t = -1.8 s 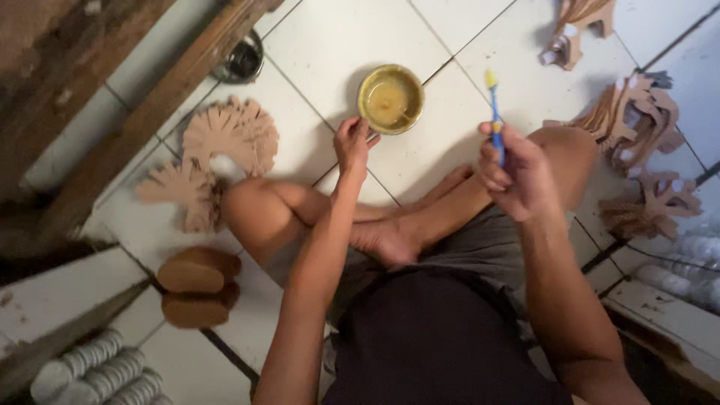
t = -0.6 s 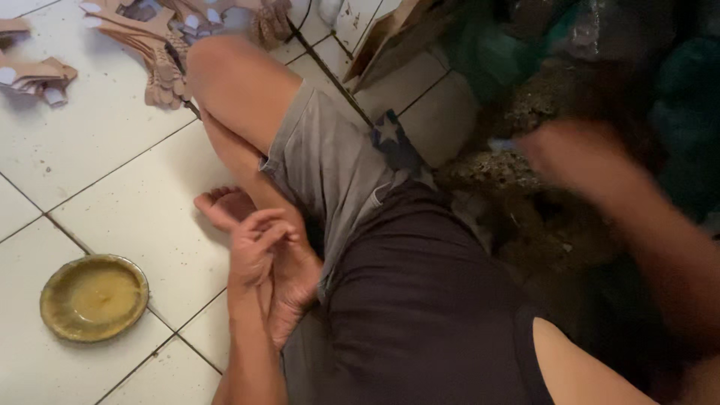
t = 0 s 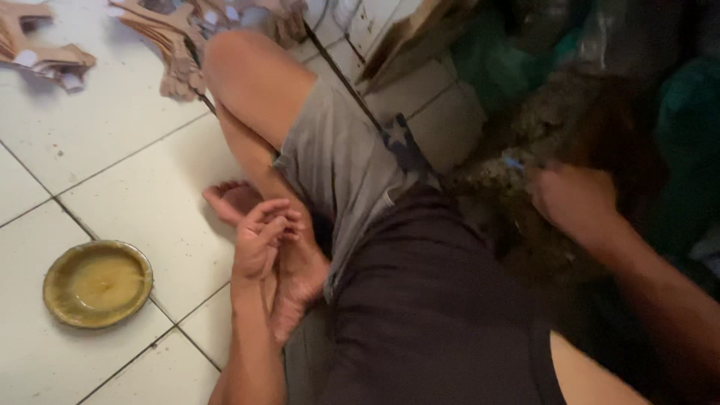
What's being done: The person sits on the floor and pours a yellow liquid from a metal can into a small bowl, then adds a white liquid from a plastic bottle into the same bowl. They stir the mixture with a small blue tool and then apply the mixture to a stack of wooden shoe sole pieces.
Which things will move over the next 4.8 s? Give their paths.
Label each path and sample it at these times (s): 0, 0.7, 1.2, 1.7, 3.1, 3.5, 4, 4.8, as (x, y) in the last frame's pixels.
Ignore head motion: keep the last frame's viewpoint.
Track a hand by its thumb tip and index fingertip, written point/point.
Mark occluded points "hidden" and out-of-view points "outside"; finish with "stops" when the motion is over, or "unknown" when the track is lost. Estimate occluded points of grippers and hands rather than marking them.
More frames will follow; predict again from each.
blue toothbrush: (515, 164) (515, 163) (504, 171) (493, 178) (160, 74) (54, 219) (78, 226) (83, 236)
left hand: (278, 219)/(284, 204) (283, 218)/(291, 200) (285, 207)/(294, 193) (282, 209)/(292, 194) (211, 225)/(214, 207) (155, 302)/(159, 289) outside outside
right hand: (549, 187)/(556, 190) (532, 189)/(529, 178) (521, 186)/(525, 187) (516, 195)/(515, 188) (206, 74)/(193, 98) (64, 208)/(78, 233) (96, 229)/(104, 235) (101, 236)/(112, 239)

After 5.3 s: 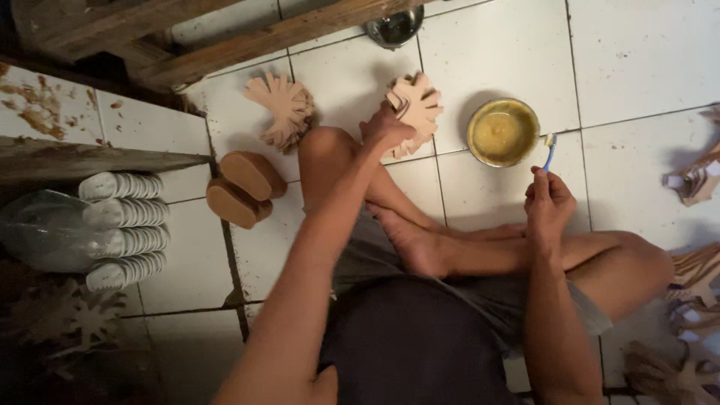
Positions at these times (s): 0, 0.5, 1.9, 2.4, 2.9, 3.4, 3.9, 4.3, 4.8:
blue toothbrush: (549, 158) (560, 166) (390, 98) (491, 128) (428, 77) (411, 105) (539, 182) (535, 177) (565, 142)
larger stack of tan fan-shaped cutouts: (412, 110) (417, 116) (387, 112) (398, 103) (394, 101) (384, 118) stops
smaller stack of tan fan-shaped cutouts: (282, 108) (282, 108) (282, 108) (282, 108) (282, 108) (282, 108) (308, 112) (337, 127) (343, 220)
left hand: (414, 134)/(392, 102) (416, 95)/(436, 86) (324, 235)/(303, 222) (296, 226)/(292, 218) (381, 97)/(365, 103) (368, 106)/(343, 99) (322, 114)/(314, 112) (334, 134)/(324, 117) (315, 231)/(345, 218)
right hand: (541, 170)/(531, 170) (549, 177)/(540, 177) (387, 108)/(382, 90) (475, 141)/(474, 132) (407, 79)/(408, 59) (397, 112)/(396, 106) (516, 193)/(516, 181) (513, 187)/(509, 177) (539, 150)/(537, 140)

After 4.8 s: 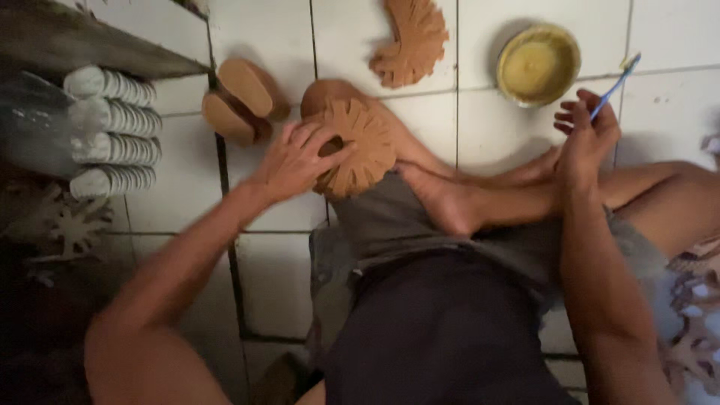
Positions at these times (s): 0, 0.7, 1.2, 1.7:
blue toothbrush: (612, 89) (628, 88) (591, 65) (612, 86)
small yellow glue bowl: (538, 65) (538, 65) (515, 71) (520, 61)
smaller stack of tan fan-shaped cutouts: (354, 146) (368, 148) (366, 156) (336, 157)
left hand: (321, 160)/(356, 148) (371, 171)/(346, 154) (355, 184)/(346, 164) (433, 121)/(434, 116)
right hand: (580, 97)/(580, 86) (594, 94)/(594, 84) (570, 77)/(567, 65) (584, 98)/(578, 93)

